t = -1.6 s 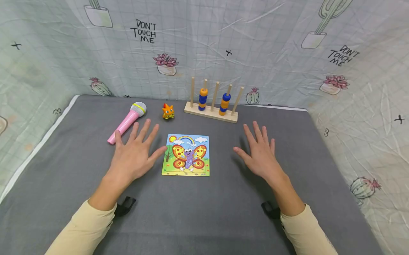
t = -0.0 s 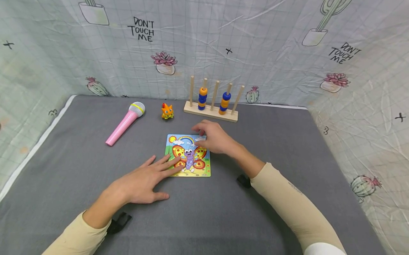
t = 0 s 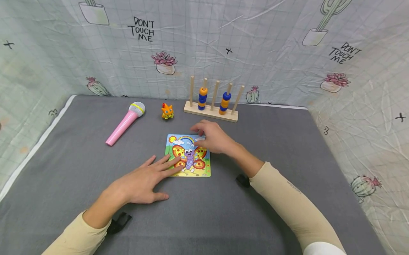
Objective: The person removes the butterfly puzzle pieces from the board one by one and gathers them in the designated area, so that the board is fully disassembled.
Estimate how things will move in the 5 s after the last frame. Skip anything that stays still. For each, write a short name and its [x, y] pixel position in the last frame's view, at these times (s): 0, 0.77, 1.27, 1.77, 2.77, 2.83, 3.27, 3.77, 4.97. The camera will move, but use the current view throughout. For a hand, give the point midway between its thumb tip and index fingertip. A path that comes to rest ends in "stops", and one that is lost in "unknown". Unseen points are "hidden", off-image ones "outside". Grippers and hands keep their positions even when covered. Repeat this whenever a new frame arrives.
puzzle corner piece with yellow sun: [174, 140] [174, 140] [174, 141] [175, 140] [176, 141] [177, 141] [182, 138] [191, 136] [218, 138]
right hand: [191, 138] [175, 142] [174, 143] [175, 143] [175, 143] [175, 143] [181, 139] [190, 138] [217, 137]

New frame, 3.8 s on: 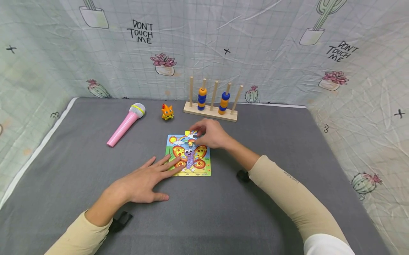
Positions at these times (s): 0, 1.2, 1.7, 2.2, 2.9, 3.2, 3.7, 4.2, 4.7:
puzzle corner piece with yellow sun: [191, 136] [217, 137] [218, 138] [218, 138] [219, 138] [219, 138] [219, 137] [217, 139] hidden
right hand: [190, 137] [217, 137] [219, 138] [218, 138] [219, 138] [219, 138] [220, 137] [211, 133] [196, 136]

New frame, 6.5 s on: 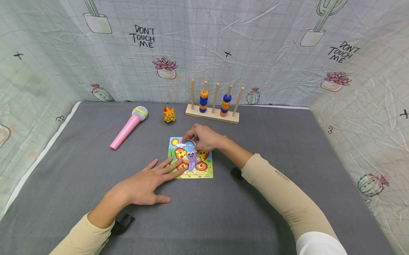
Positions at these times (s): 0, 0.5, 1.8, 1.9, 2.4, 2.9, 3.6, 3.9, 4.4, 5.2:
blue puzzle piece with rainbow: [189, 144] [189, 144] [189, 144] [189, 144] [189, 144] [189, 143] [190, 144] [189, 143] [190, 143] [199, 142]
right hand: [187, 146] [187, 146] [186, 148] [186, 148] [186, 148] [187, 145] [187, 146] [187, 146] [188, 144] [198, 143]

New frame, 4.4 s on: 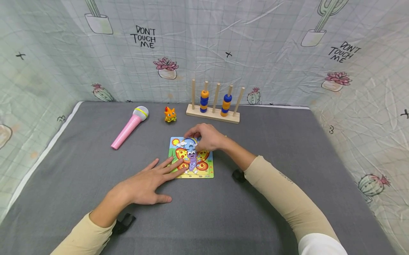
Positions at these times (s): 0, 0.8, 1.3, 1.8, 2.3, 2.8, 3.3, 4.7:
blue puzzle piece with rainbow: [190, 143] [200, 143] [209, 142] [221, 140] [233, 140] [237, 139] stops
right hand: [188, 144] [199, 143] [208, 142] [220, 141] [232, 140] [237, 141] stops

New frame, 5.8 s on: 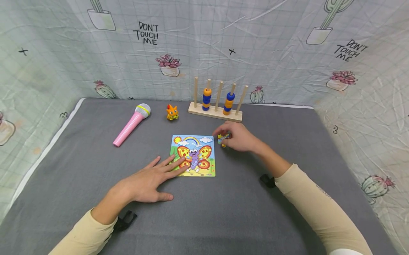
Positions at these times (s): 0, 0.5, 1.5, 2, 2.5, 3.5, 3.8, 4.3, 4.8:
puzzle corner piece with white cloud: [207, 140] [207, 140] [207, 142] [207, 142] [206, 141] [206, 141] [209, 139] [219, 138] [234, 138]
right hand: [216, 138] [204, 146] [202, 151] [202, 151] [201, 146] [204, 143] [207, 141] [217, 139] [232, 138]

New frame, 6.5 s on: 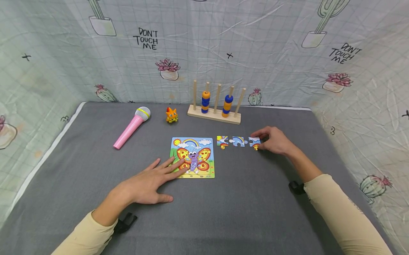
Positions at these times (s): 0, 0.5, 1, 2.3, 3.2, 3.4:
right hand: [254, 142] [255, 141] [243, 137] [180, 154] stops

